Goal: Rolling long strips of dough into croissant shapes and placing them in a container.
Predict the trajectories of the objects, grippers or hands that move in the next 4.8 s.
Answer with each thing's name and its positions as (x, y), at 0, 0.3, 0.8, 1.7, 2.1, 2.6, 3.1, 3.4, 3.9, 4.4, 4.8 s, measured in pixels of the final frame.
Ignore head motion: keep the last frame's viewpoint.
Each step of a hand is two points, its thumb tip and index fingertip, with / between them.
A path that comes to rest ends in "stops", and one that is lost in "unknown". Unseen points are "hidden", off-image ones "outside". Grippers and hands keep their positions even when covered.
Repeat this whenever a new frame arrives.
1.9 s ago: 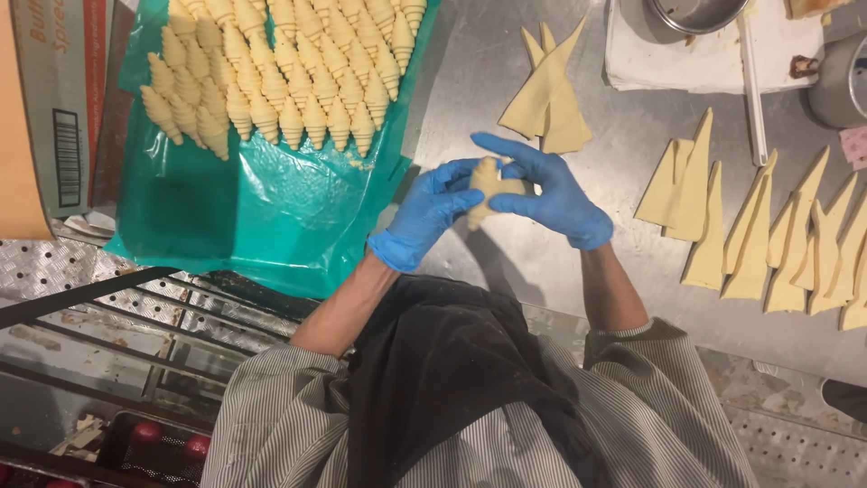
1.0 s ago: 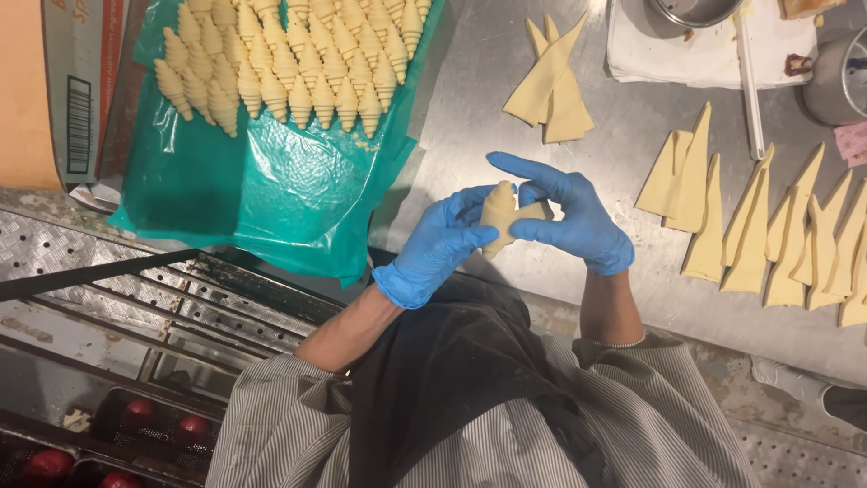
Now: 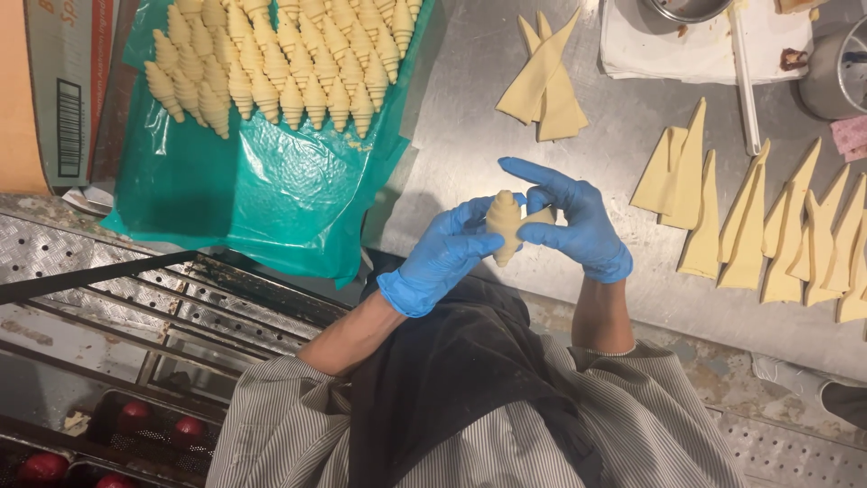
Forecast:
rolled dough croissant: (504, 225) (504, 222) (507, 223) (505, 219) (503, 216) (505, 212) (466, 203) (300, 153) (239, 103) (217, 122) (217, 122)
piece of croissant dough: (534, 80) (534, 80) (534, 80) (534, 80) (534, 80) (534, 80) (534, 80) (534, 80) (534, 80) (534, 80) (517, 72)
left hand: (494, 236)/(505, 201) (496, 238)/(510, 203) (496, 238)/(508, 202) (499, 236)/(507, 194) (500, 236)/(506, 192) (500, 237)/(498, 186) (458, 223)/(457, 185) (312, 157)/(298, 142) (254, 123)/(217, 109) (328, 177)/(310, 163) (440, 252)/(438, 242)
right hand: (517, 237)/(513, 164) (518, 235)/(514, 164) (522, 229)/(521, 164) (521, 219)/(527, 154) (518, 217)/(524, 154) (523, 208)/(530, 152) (468, 183)/(469, 123) (466, 172)/(466, 140) (506, 184)/(509, 164) (506, 140)/(544, 89) (497, 118)/(498, 100)

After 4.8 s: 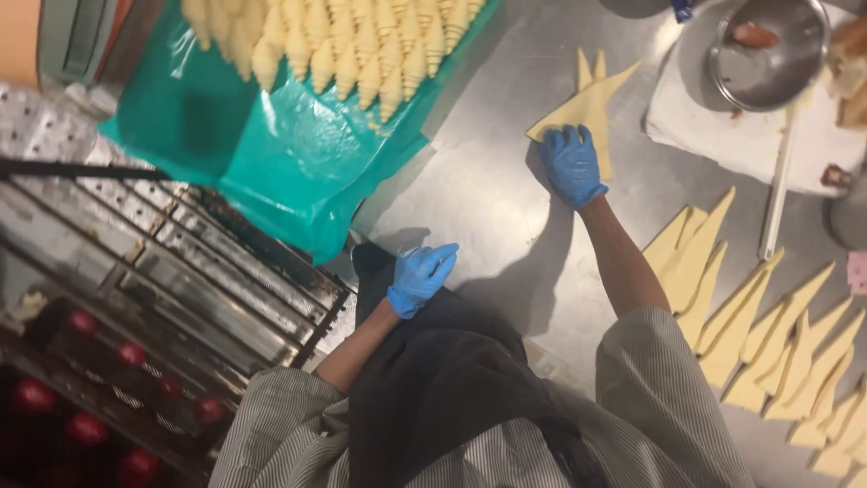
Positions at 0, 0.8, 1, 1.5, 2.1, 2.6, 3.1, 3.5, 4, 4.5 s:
piece of croissant dough: (576, 113) (466, 201) (471, 206) (478, 207) (486, 197) (501, 173) (484, 191) (484, 191) (477, 205) (476, 192)
left hand: (453, 259)/(454, 249) (446, 220)/(456, 221) (451, 228)/(457, 222) (459, 285)/(463, 265) (478, 292)/(479, 238) (481, 291)/(483, 239) (466, 270)/(454, 213) (444, 305)/(443, 239) (429, 321)/(447, 263) (442, 308)/(452, 242)
right hand: (543, 149)/(549, 133) (459, 253)/(459, 239) (492, 227)/(474, 224) (490, 180)/(482, 174) (520, 127)/(508, 127) (568, 37)/(556, 44) (568, 105)/(585, 89) (448, 287)/(481, 261) (430, 296)/(454, 266) (439, 270)/(462, 243)

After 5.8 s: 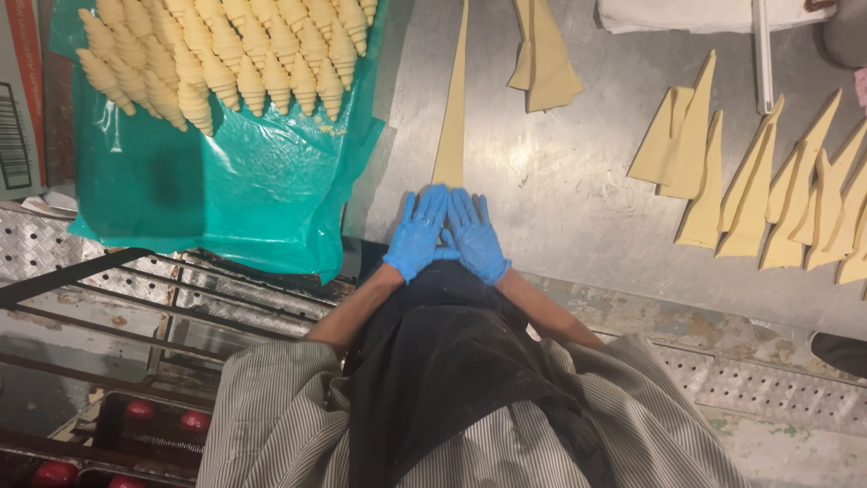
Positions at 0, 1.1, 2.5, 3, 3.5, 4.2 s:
piece of croissant dough: (451, 140) (448, 157) (459, 129) (478, 138) (496, 179) (502, 206)
left hand: (460, 256)/(444, 195) (440, 197)/(442, 181) (447, 164)/(470, 122) (462, 141)/(470, 119) (482, 187)/(495, 154) (494, 227)/(506, 184)
right hand: (443, 234)/(451, 196) (448, 199)/(449, 179) (454, 167)/(463, 138) (483, 146)/(498, 73) (509, 201)/(505, 118) (518, 225)/(514, 139)

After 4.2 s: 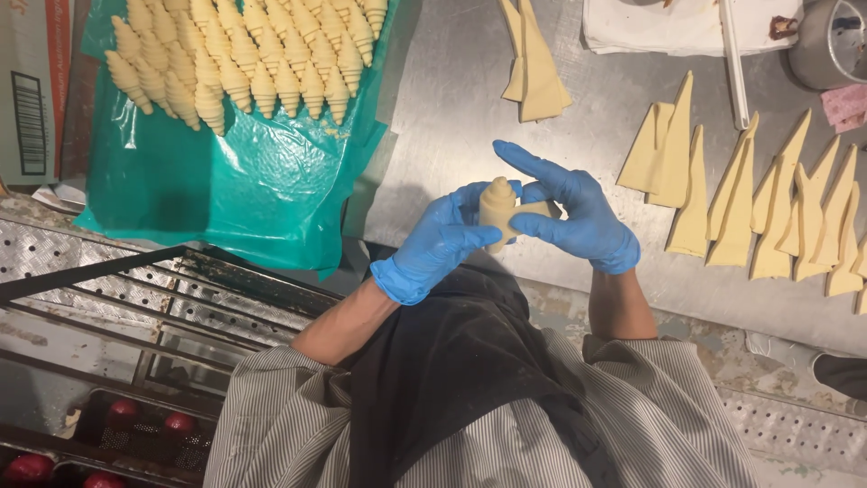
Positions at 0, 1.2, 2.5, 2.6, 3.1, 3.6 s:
right hand: (513, 226)/(509, 144) (526, 227)/(528, 148) (528, 218)/(536, 145) (530, 218)/(538, 144) (529, 214)/(540, 144) (532, 211)/(549, 142)

